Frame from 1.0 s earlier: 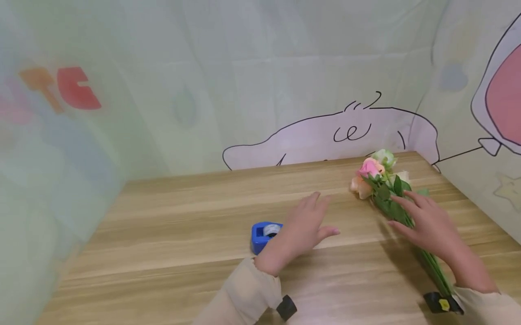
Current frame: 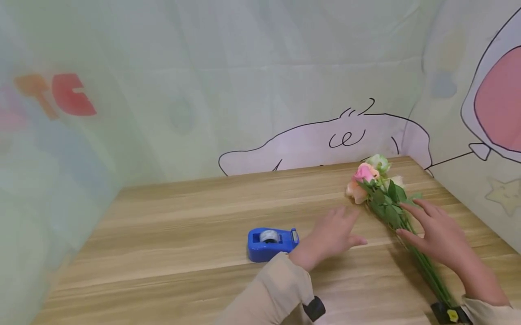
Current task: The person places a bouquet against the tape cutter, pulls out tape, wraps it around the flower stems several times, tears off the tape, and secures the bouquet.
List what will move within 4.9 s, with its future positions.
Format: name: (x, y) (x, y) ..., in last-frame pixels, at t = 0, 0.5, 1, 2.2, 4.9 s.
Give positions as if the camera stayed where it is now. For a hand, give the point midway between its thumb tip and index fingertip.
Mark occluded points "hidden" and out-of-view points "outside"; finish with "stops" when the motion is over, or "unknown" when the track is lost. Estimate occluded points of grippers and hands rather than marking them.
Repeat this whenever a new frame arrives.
bouquet of artificial flowers: (396, 217) (396, 217) (396, 217) (396, 217) (384, 215)
left hand: (353, 224) (364, 226) (365, 219) (377, 231) unknown
right hand: (387, 218) (390, 219) (392, 219) (402, 228) (386, 245)

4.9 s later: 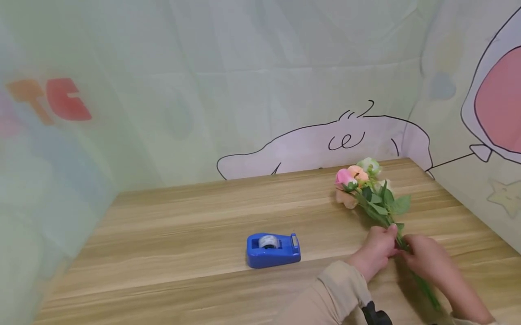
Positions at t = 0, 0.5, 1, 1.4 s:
bouquet of artificial flowers: (386, 218) (379, 215) (369, 210) hidden
right hand: (388, 249) (378, 240) (366, 236) unknown

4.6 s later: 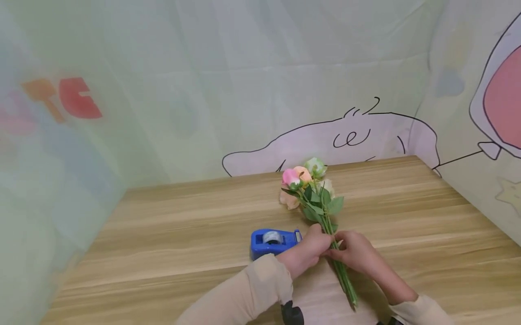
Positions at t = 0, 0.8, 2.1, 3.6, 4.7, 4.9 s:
left hand: (323, 236) (321, 238) (267, 231) (266, 241) stops
right hand: (317, 249) (315, 250) (323, 242) (297, 227) (278, 234) (277, 235)

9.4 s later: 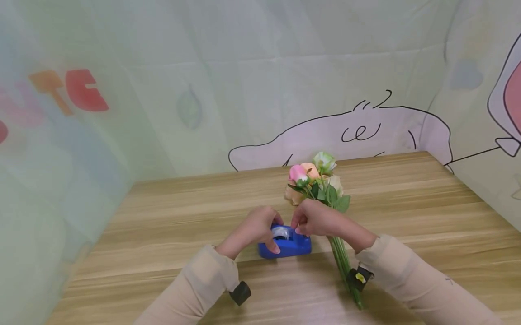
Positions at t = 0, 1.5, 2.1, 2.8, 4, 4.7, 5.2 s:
strip of clear tape: hidden (292, 229) (296, 230) (300, 229) (302, 228) (306, 228) (308, 228)
right hand: (285, 230) (288, 230) (294, 230) (301, 229) (305, 228) (311, 226) (318, 227)

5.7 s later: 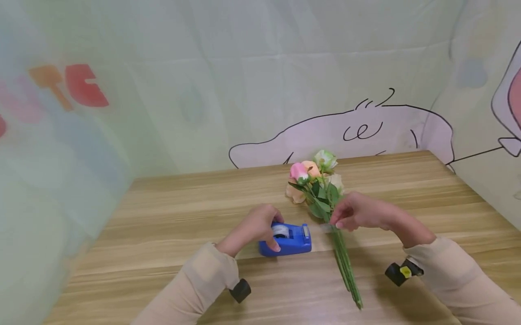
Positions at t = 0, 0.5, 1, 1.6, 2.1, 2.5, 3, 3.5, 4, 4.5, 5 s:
strip of clear tape: (313, 227) (314, 228) (319, 227) (326, 227) (332, 227) (334, 228) (335, 228) (337, 227) (337, 228) (335, 232) (339, 231)
left hand: (273, 234) (273, 234) (273, 234) (272, 234) (273, 234) (272, 235) (278, 225) (323, 264) (324, 244) (337, 240) (344, 237)
right hand: (325, 225) (326, 225) (333, 224) (341, 223) (346, 223) (346, 224) (345, 223) (345, 222) (345, 223) (346, 228) (346, 228)

